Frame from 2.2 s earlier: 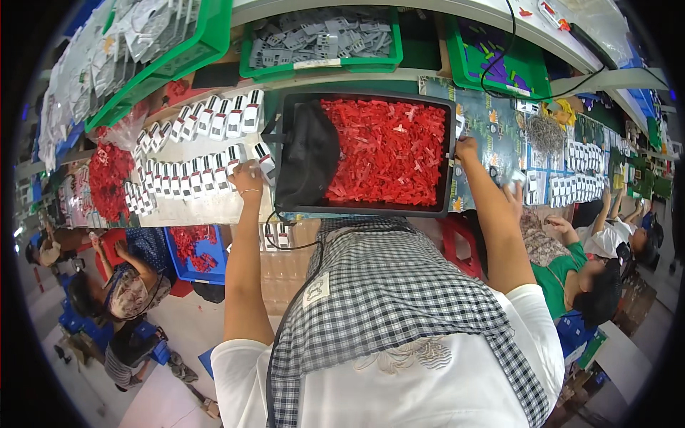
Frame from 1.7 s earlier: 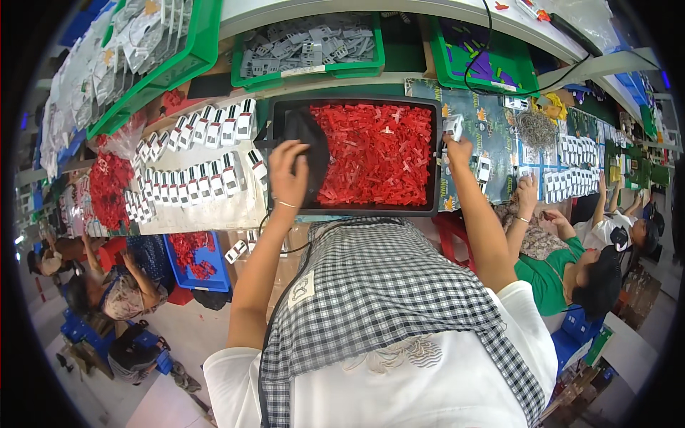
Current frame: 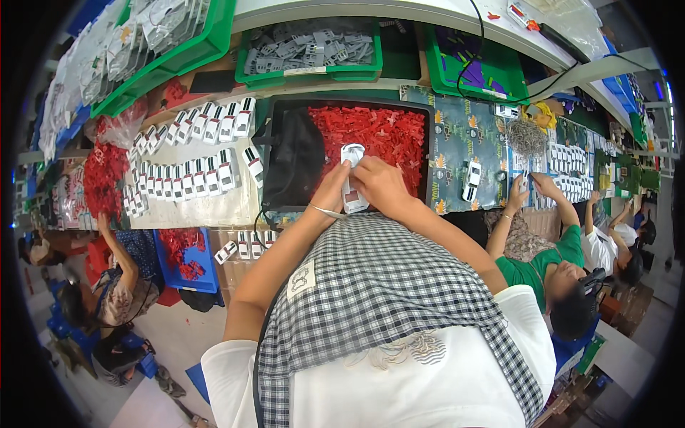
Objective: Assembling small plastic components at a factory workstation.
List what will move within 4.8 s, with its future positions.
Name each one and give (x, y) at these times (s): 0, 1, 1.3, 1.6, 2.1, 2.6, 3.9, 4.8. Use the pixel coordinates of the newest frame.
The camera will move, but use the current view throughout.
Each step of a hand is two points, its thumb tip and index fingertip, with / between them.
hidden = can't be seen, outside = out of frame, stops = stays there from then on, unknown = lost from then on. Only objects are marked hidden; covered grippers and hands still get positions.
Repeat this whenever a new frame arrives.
white toy car shell: (353, 178) (356, 183) (359, 182) (358, 184) (360, 188) (357, 190) (264, 278) (266, 278)
left hand: (344, 161)/(357, 164) (343, 166)/(359, 168) (349, 169)/(363, 171) (353, 175)/(361, 176) (356, 182)/(357, 176) (344, 191)/(341, 182) (254, 269)/(242, 268) (244, 245)/(239, 241)
right hand: (359, 181)/(357, 175) (359, 184)/(358, 179) (363, 183)/(361, 175) (362, 185)/(363, 174) (363, 185)/(362, 163) (346, 187)/(346, 175) (327, 197)/(328, 196) (329, 203)/(329, 202)

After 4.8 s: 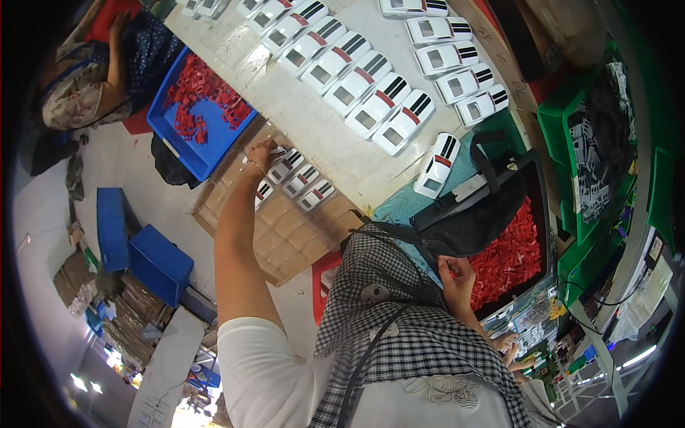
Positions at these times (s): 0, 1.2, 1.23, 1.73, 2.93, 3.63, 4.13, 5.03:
white toy car shell: (437, 166) (409, 147) (406, 145) (373, 104) (405, 120) stops
white toy car shell: hidden hidden hidden hidden (507, 318) (473, 282) (499, 294) (516, 339)
left hand: (275, 156)/(274, 146) (286, 174)/(277, 163) (286, 176)/(277, 165) (291, 191)/(281, 182) (379, 156)/(383, 131) (464, 234)/(459, 228) (491, 246)/(487, 237) (517, 280)/(506, 275)
right hand: (442, 262)/(442, 260) (411, 153)/(437, 136) (409, 151)/(435, 133) (374, 100)/(384, 92) (488, 294)/(486, 293) (484, 234)/(490, 230) (506, 269)/(508, 264) (489, 301)/(495, 297)

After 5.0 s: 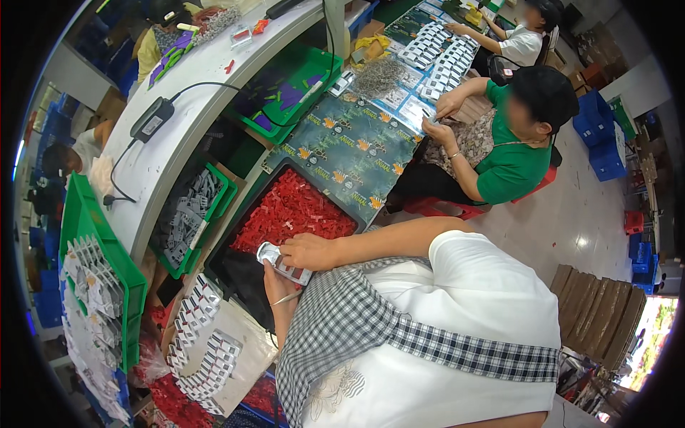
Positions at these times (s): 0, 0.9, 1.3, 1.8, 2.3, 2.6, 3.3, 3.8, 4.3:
white toy car shell: (284, 263) (288, 261) (292, 263) (291, 262) (288, 266) (291, 261) (294, 263) (288, 272) (228, 338)
left hand: (263, 259)/(278, 249) (275, 256)/(287, 245) (279, 257)/(291, 247) (274, 256)/(289, 244) (283, 257)/(290, 252) (290, 252)/(295, 251) (290, 256)/(296, 253) (290, 262)/(295, 257) (235, 334)/(222, 337)
right hand: (297, 265)/(292, 260) (296, 258)/(294, 256) (301, 263)/(299, 261) (298, 258)/(294, 255) (290, 259)/(284, 242) (296, 256)/(280, 238) (292, 255)/(285, 242) (289, 260)/(284, 249) (309, 236)/(304, 231)

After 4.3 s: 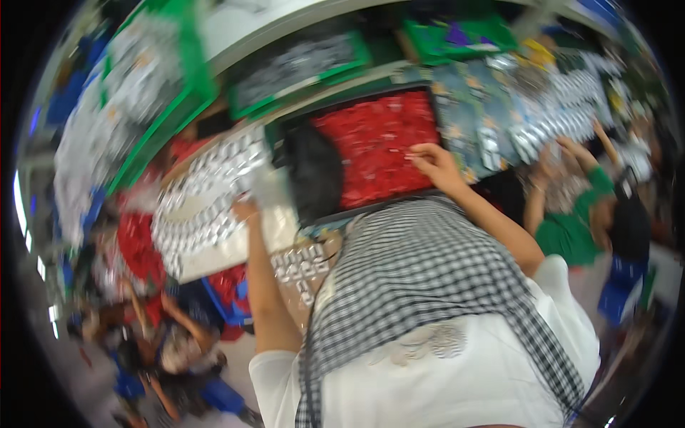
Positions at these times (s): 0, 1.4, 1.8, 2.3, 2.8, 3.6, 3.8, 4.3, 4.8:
white toy car shell: (489, 148) (353, 177) (365, 164) (379, 162) (386, 166) (391, 167) (393, 168) (393, 172) (387, 174)
left hand: (251, 196)/(236, 192) (367, 171)/(366, 168) (368, 151)/(376, 154) (379, 150)/(391, 154) (383, 154)/(396, 155) (387, 154)/(399, 155) (392, 155)/(401, 156) (399, 160)/(401, 163) (386, 164)/(387, 165)
right hand: (415, 161)/(412, 153) (415, 155)/(415, 151) (404, 151)/(400, 142) (392, 183)/(393, 176) (402, 174)/(400, 171) (404, 167)/(406, 159) (406, 164)/(410, 153) (406, 162)/(404, 141) (395, 165)/(395, 147)

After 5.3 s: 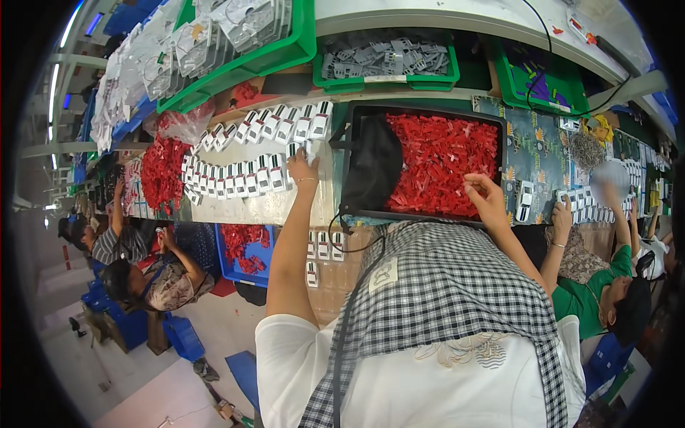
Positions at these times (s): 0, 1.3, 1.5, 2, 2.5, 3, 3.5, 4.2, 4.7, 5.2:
white toy car shell: (308, 156) (308, 173) stops
white toy car shell: (524, 201) (524, 201) (520, 203) (552, 209) (552, 209) (515, 199) (489, 178) (421, 186) (439, 182) (439, 184)
left hand: (316, 160)/(299, 149) (390, 282)/(429, 226) (532, 381)/(593, 366) unknown
right hand: (466, 189)/(465, 178) (520, 211)/(534, 202) (510, 214)/(529, 210) (629, 343)/(648, 320) (597, 370)/(607, 363) (507, 211)/(523, 205) (494, 184)/(494, 178) (453, 148)/(454, 149) (446, 190)/(449, 180) (447, 197)/(448, 191)

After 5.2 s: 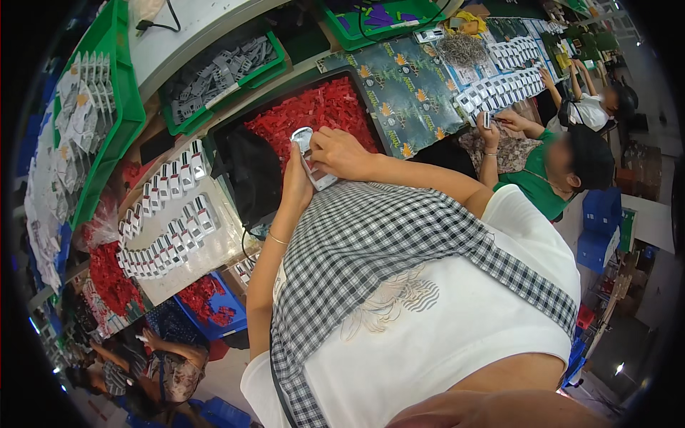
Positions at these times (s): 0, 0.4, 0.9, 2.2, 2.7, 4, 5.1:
white toy car shell: (312, 158) (316, 156) (317, 156) (317, 164) (296, 179) (271, 286) hidden
white toy car shell: hidden hidden hidden (409, 131) (409, 131) hidden (358, 158)
left hand: (294, 143)/(315, 140) (295, 143)/(315, 138) (307, 145)/(317, 141) (313, 155)/(317, 157) (286, 173)/(291, 169) (285, 251)/(285, 248) (342, 160)/(347, 137)
right hand: (321, 166)/(318, 160) (320, 158)/(319, 153) (322, 152)/(321, 139) (314, 151)/(311, 140) (305, 163)/(299, 148) (335, 153)/(331, 150) (349, 151)/(342, 142)

